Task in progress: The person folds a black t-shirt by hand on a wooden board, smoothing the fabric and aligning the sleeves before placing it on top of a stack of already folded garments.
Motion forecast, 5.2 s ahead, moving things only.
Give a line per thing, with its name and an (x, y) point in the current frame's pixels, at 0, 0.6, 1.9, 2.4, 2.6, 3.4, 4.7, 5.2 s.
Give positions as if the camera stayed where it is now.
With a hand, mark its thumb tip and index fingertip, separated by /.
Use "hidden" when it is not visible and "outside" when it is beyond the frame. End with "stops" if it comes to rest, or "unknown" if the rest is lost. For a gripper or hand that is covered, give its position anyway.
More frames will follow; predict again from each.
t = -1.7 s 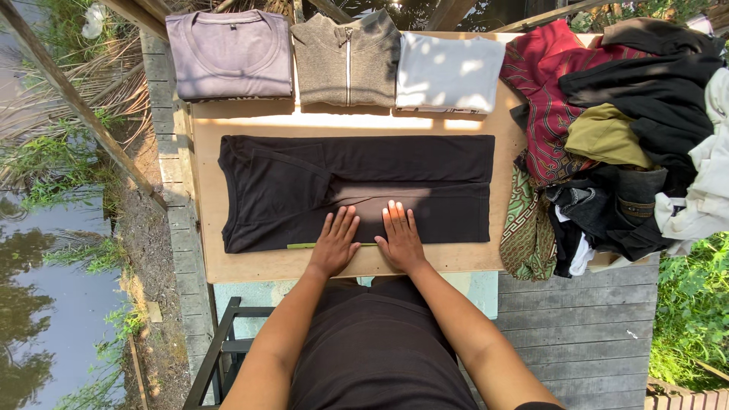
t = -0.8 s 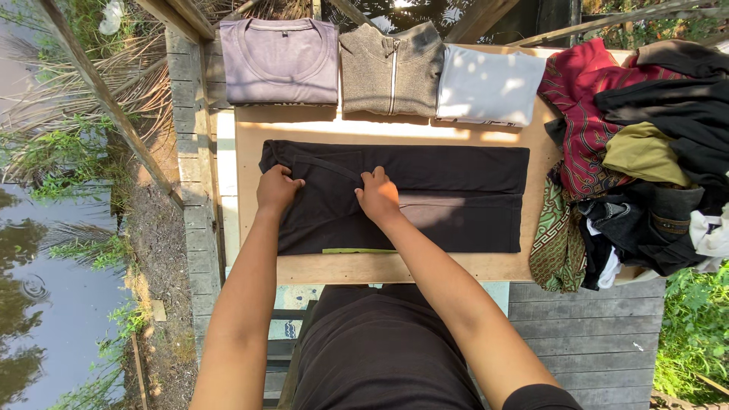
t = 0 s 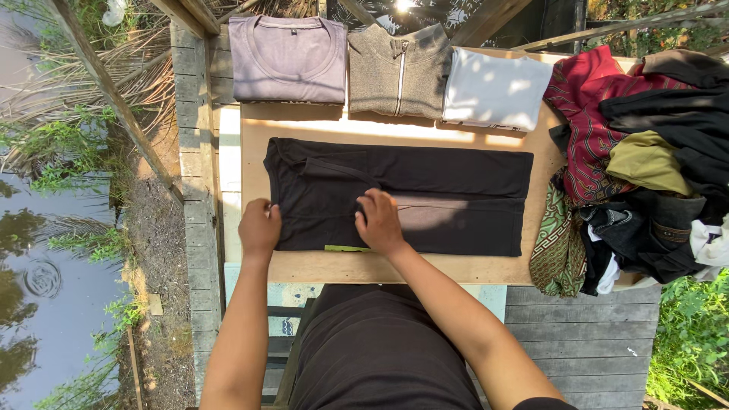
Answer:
left hand: (275, 206)/(268, 203) (268, 248)/(263, 242) (312, 182)/(318, 159) (303, 173)/(306, 168) (299, 177)/(303, 173) (344, 247)/(340, 227) (371, 212)/(380, 201) (327, 174)/(337, 152)
right hand: (358, 214)/(360, 199) (342, 266)/(332, 241) (481, 214)/(480, 198) (492, 211)/(490, 205) (492, 207)/(496, 201) (486, 223)/(512, 208) (490, 205)/(491, 186) (491, 188)/(493, 177)

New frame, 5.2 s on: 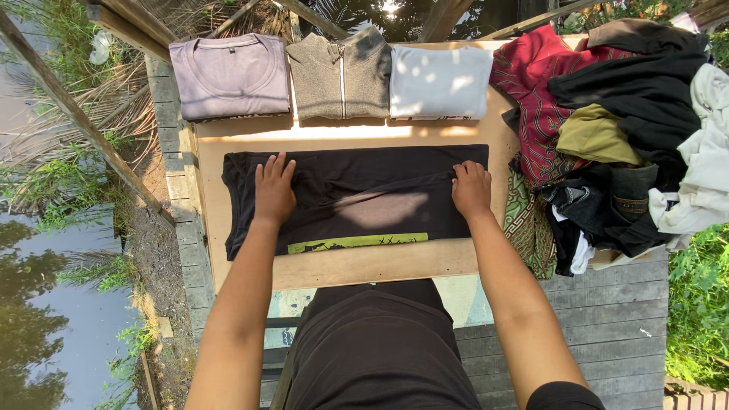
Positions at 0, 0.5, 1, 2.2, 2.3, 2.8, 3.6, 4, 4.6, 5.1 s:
left hand: (286, 185)/(292, 163) (278, 199)/(274, 190) (293, 246)/(274, 243) (255, 205)/(254, 198) (256, 210)/(255, 202) (257, 221)/(257, 216) (257, 183)/(242, 166) (202, 196)/(204, 177) (223, 178)/(225, 172) (346, 197)/(346, 174)
right hand: (454, 181)/(454, 170) (467, 186)/(466, 183) (458, 222)/(470, 225) (482, 193)/(481, 187) (479, 197)/(479, 191) (483, 200)/(482, 195) (445, 189)/(461, 167) (444, 190)/(461, 166) (445, 188)/(468, 165) (350, 201)/(352, 174)

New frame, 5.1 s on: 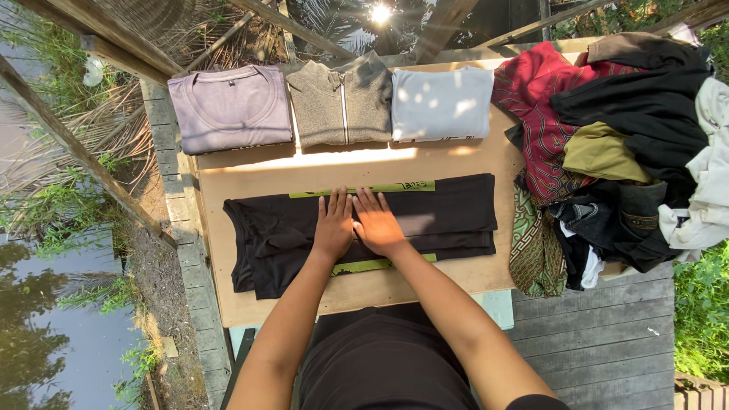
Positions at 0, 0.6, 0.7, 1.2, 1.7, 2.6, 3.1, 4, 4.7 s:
black t-shirt with green print: (362, 227) (362, 227) (362, 227) (360, 230) (358, 234) (359, 242) (360, 251) (359, 254) (362, 247)
left hand: (351, 219)/(349, 195) (296, 207)/(280, 193) (280, 205)/(267, 193) (306, 267)/(298, 260) (305, 281)/(305, 277) (306, 306)/(304, 299) (293, 279)/(284, 264) (269, 296)/(265, 283) (288, 221)/(290, 208)
right hand: (354, 223)/(355, 196) (447, 205)/(464, 181) (461, 206)/(478, 183) (430, 249)/(428, 242) (425, 251)/(424, 246) (429, 282)/(435, 273) (455, 263)/(464, 259) (333, 279)/(320, 268) (338, 250)/(341, 243)

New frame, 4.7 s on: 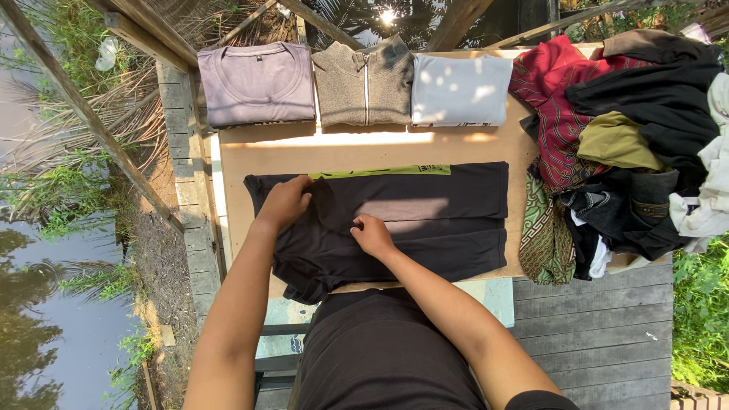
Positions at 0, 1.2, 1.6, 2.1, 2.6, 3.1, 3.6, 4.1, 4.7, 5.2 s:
black t-shirt with green print: (377, 227) (375, 229) (376, 226) (376, 222) (376, 222) (375, 227) (380, 214) stops
left hand: (309, 195)/(311, 183) (279, 212)/(274, 208) (276, 207)/(276, 201) (300, 193)/(272, 170) (297, 195)/(271, 170) (307, 303)/(311, 280) (294, 254)/(298, 239) (297, 204)/(293, 192) (293, 191)/(276, 181) (275, 239)/(258, 235)
right hand: (353, 228)/(356, 223) (350, 205)/(352, 198) (349, 214)/(353, 196) (364, 213)/(372, 182) (476, 209)/(501, 190) (473, 283)/(472, 268) (498, 249)/(499, 245) (493, 202)/(497, 191) (498, 190)/(498, 188) (502, 190)/(506, 201)

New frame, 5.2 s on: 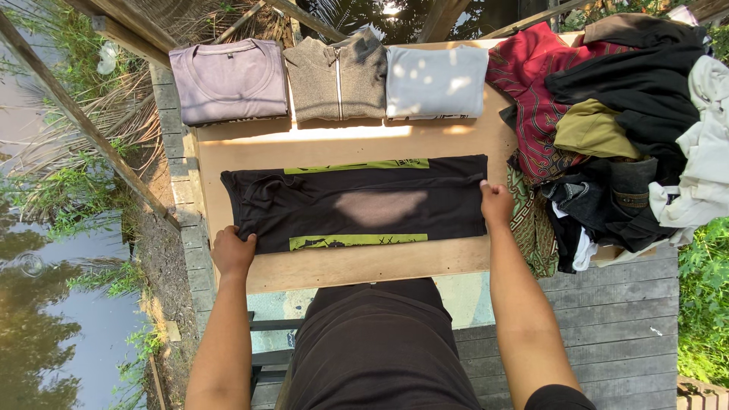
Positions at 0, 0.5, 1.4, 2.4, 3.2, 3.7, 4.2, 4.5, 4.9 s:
left hand: (253, 235)/(236, 231) (232, 249)/(231, 245) (218, 259)/(215, 255) (259, 182)/(249, 177) (278, 221)/(280, 217) (313, 247)/(318, 243) (323, 255)/(325, 249) (296, 250)/(280, 228) (288, 247)/(274, 224)
right hand: (482, 181)/(488, 192) (471, 216)/(479, 221) (477, 218)/(484, 224) (301, 190)/(299, 182) (315, 177)/(319, 180) (308, 185)/(311, 168) (333, 181)/(330, 173) (290, 225)/(289, 195) (305, 232)/(305, 200)

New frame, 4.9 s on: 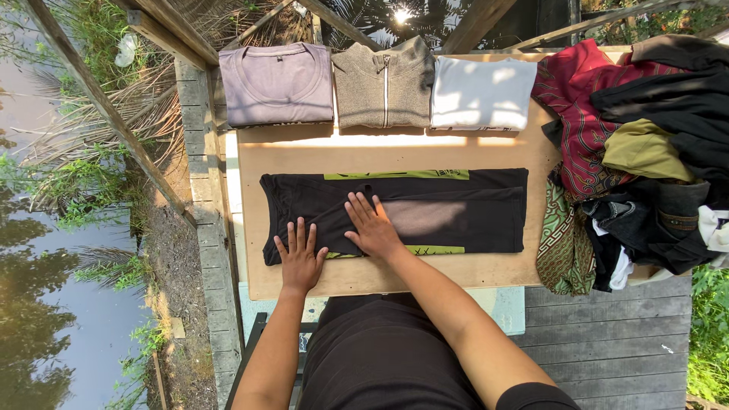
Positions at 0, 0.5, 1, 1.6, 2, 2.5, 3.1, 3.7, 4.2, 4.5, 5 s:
black t-shirt with green print: (394, 214) (394, 214) (394, 214) (395, 213) (398, 214) (409, 212) (409, 217) (369, 216) (365, 215) stops
left hand: (326, 249)/(312, 225) (327, 248)/(313, 224) (331, 241)/(311, 221) (385, 235)/(369, 207) (436, 241)/(434, 216) (382, 224)/(364, 199) (433, 211)/(434, 201) (369, 226)/(372, 201) (325, 226)/(326, 207) (323, 227)/(314, 200) (321, 251)/(294, 213)
right hand: (345, 234)/(347, 202) (423, 216)/(442, 190) (501, 210)/(530, 195) (502, 218)/(507, 218) (512, 210)/(512, 208) (531, 203)/(526, 192) (488, 214)/(492, 184) (422, 231)/(418, 218) (405, 229)/(404, 215) (404, 220)/(401, 206) (410, 219)/(408, 203)

